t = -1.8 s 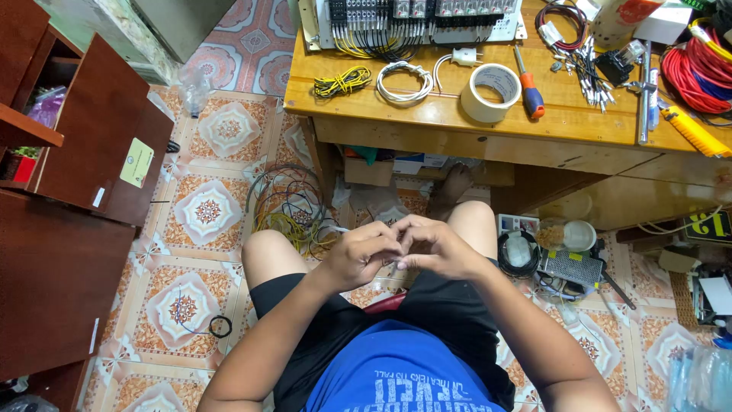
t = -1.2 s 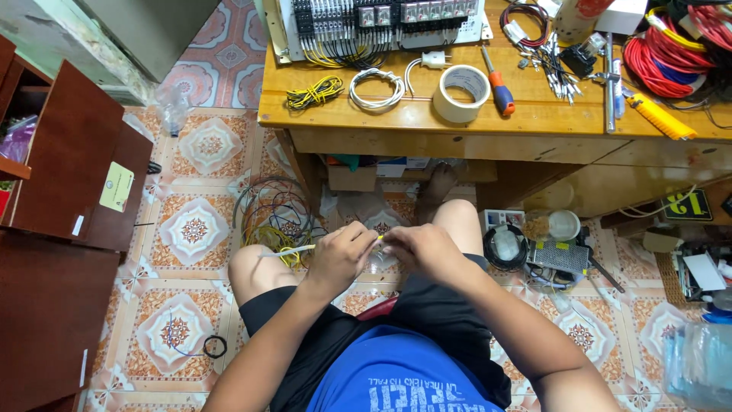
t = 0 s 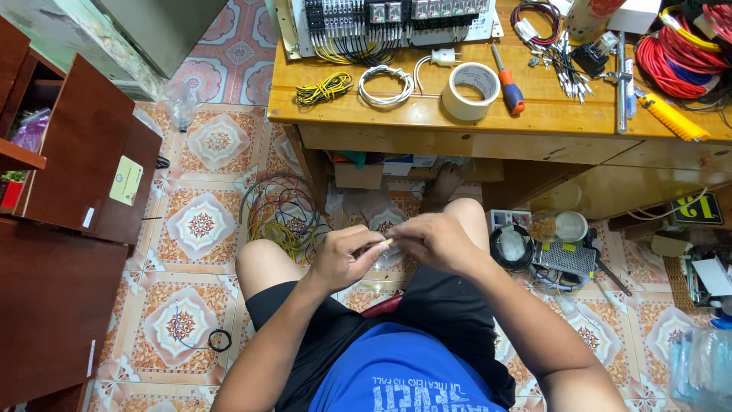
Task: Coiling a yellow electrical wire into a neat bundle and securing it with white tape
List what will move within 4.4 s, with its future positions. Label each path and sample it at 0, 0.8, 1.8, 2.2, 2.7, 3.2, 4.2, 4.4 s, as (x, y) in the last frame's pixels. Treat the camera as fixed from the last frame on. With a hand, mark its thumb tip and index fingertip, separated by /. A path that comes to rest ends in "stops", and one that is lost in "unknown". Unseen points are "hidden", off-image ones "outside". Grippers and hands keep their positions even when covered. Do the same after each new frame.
long yellow electrical wire: (388, 241) (393, 239) (395, 261) (403, 267) (395, 256) (386, 241) (384, 246) (399, 238)
translucent white plastic tube: (379, 246) (310, 252) (377, 236) (390, 269) (385, 261) (429, 194) (421, 197) (384, 249)
left hand: (384, 244)/(388, 245) (388, 241)/(393, 242) (392, 262)/(394, 261) (390, 268)/(391, 270) (388, 260)/(392, 255) (376, 243)/(379, 240) (374, 246)/(378, 245) (385, 247)/(385, 247)
right hand: (394, 242)/(395, 240) (396, 243)/(388, 233) (399, 261)/(405, 255) (399, 268)/(386, 246) (399, 261)/(406, 250) (405, 252)/(398, 241) (396, 256)/(392, 244) (394, 256)/(391, 227)

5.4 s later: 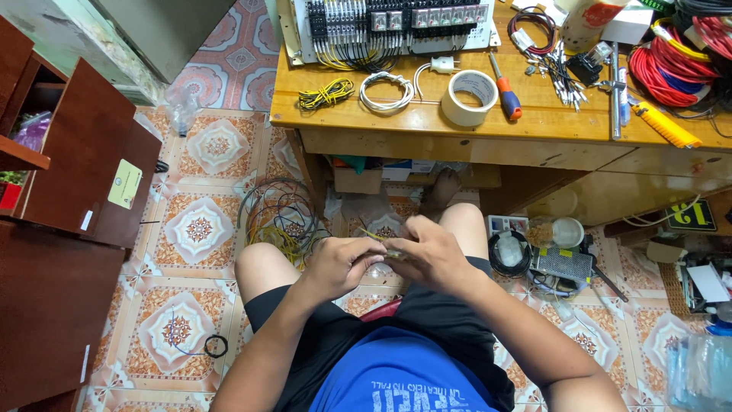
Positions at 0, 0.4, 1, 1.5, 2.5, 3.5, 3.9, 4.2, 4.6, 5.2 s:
long yellow electrical wire: (377, 238) (375, 220) (372, 193) (375, 205) (388, 226) (399, 244) (386, 239) (368, 247) (321, 283) (328, 251)
translucent white plastic tube: (391, 255) (387, 234) (381, 202) (394, 171) (391, 230) (407, 207) (413, 198) (437, 227) outside (731, 151)
left hand: (379, 254)/(385, 254) (369, 219)/(371, 215) (364, 184)/(367, 185) (369, 209)/(371, 204) (380, 221)/(383, 220) (392, 244)/(396, 244) (377, 242)/(383, 222) (359, 245)/(365, 240) (298, 279)/(301, 272) (303, 282)/(298, 264)
right hand: (387, 260)/(386, 243) (381, 227)/(369, 206) (387, 204)/(384, 200) (386, 214)/(380, 195) (393, 240)/(395, 234) (394, 247)/(405, 229) (406, 246)/(396, 232) (514, 219)/(505, 208) outside outside

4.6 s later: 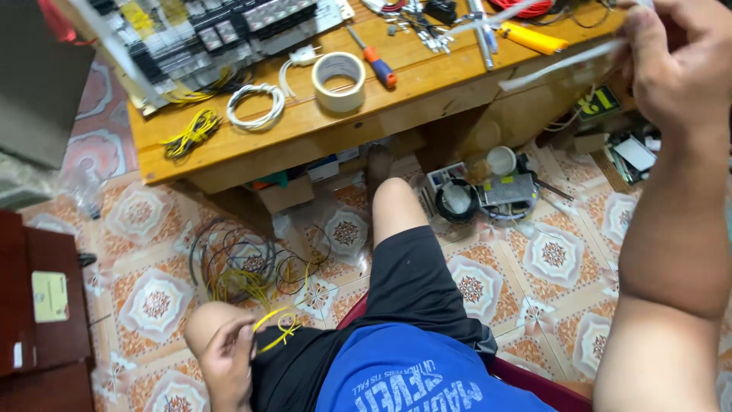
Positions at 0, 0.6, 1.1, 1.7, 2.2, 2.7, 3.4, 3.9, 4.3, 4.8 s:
long yellow electrical wire: (274, 320) (269, 287) (290, 307) (295, 254) (289, 169) (292, 169) (348, 161) (361, 295) (359, 328) (438, 189)
translucent white plastic tube: (595, 51) (580, 49) (484, 52) (403, 55) stops
left hand: (248, 328)/(250, 319) (253, 329)/(243, 313) (280, 328)/(277, 317) (275, 262)/(281, 246) (236, 248)/(250, 239) (222, 262)/(231, 242) (244, 253)/(248, 256) (336, 308)/(327, 307) (358, 326)/(349, 297) (316, 273)/(322, 268)
right hand: (633, 7)/(620, 13) (593, 11)/(586, 17) outside (301, 212)/(281, 182) (334, 116)/(339, 126) (360, 81)/(365, 99) (443, 85)/(444, 82) (405, 283)/(384, 247) (362, 333)/(357, 333) (560, 105)/(568, 92)

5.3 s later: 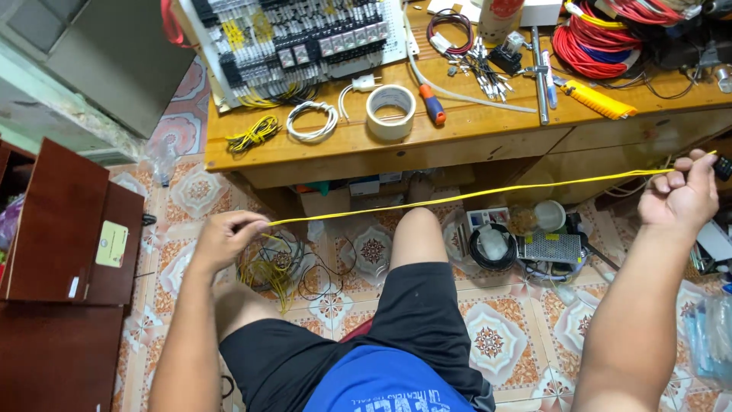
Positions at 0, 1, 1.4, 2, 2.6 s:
long yellow electrical wire: (469, 196) (449, 151) (454, 148) (439, 231) (310, 272)
left hand: (265, 226)/(269, 224) (205, 180)/(203, 174) (195, 180)/(197, 176) (219, 214)/(226, 213) (390, 245)/(392, 249)
right hand: (705, 152)/(696, 151) (710, 104)/(718, 108) (714, 109)/(717, 109) (677, 203)/(671, 213) (397, 252)/(396, 239)

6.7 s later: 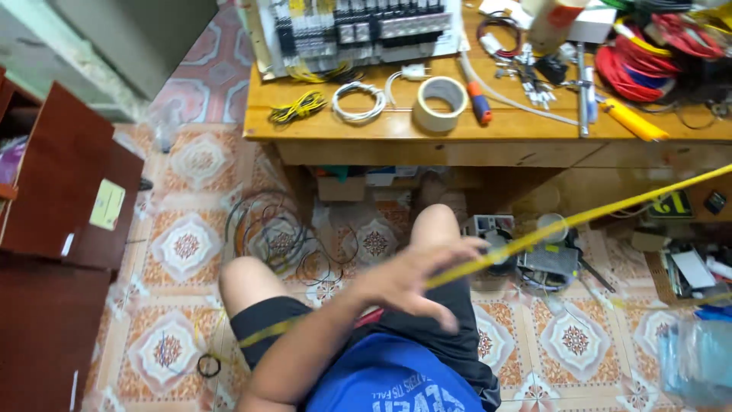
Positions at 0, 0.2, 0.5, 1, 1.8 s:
long yellow electrical wire: hidden (581, 235) (534, 223) (472, 173) (488, 164)
left hand: (447, 323)/(473, 256) (443, 281)/(454, 276) (268, 238)/(273, 241) (209, 167)/(208, 164) (220, 154)/(218, 155)

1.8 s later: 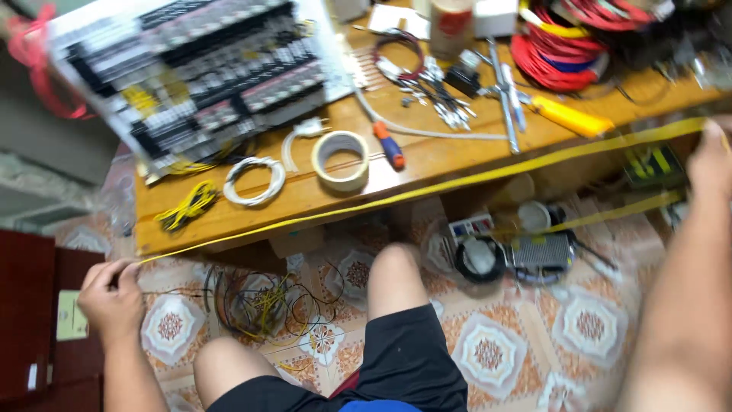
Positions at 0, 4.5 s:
long yellow electrical wire: (423, 191) (361, 353)
left hand: (132, 262)/(130, 263) (274, 327)/(275, 321)
right hand: (695, 118)/(701, 115) (541, 279)/(546, 259)

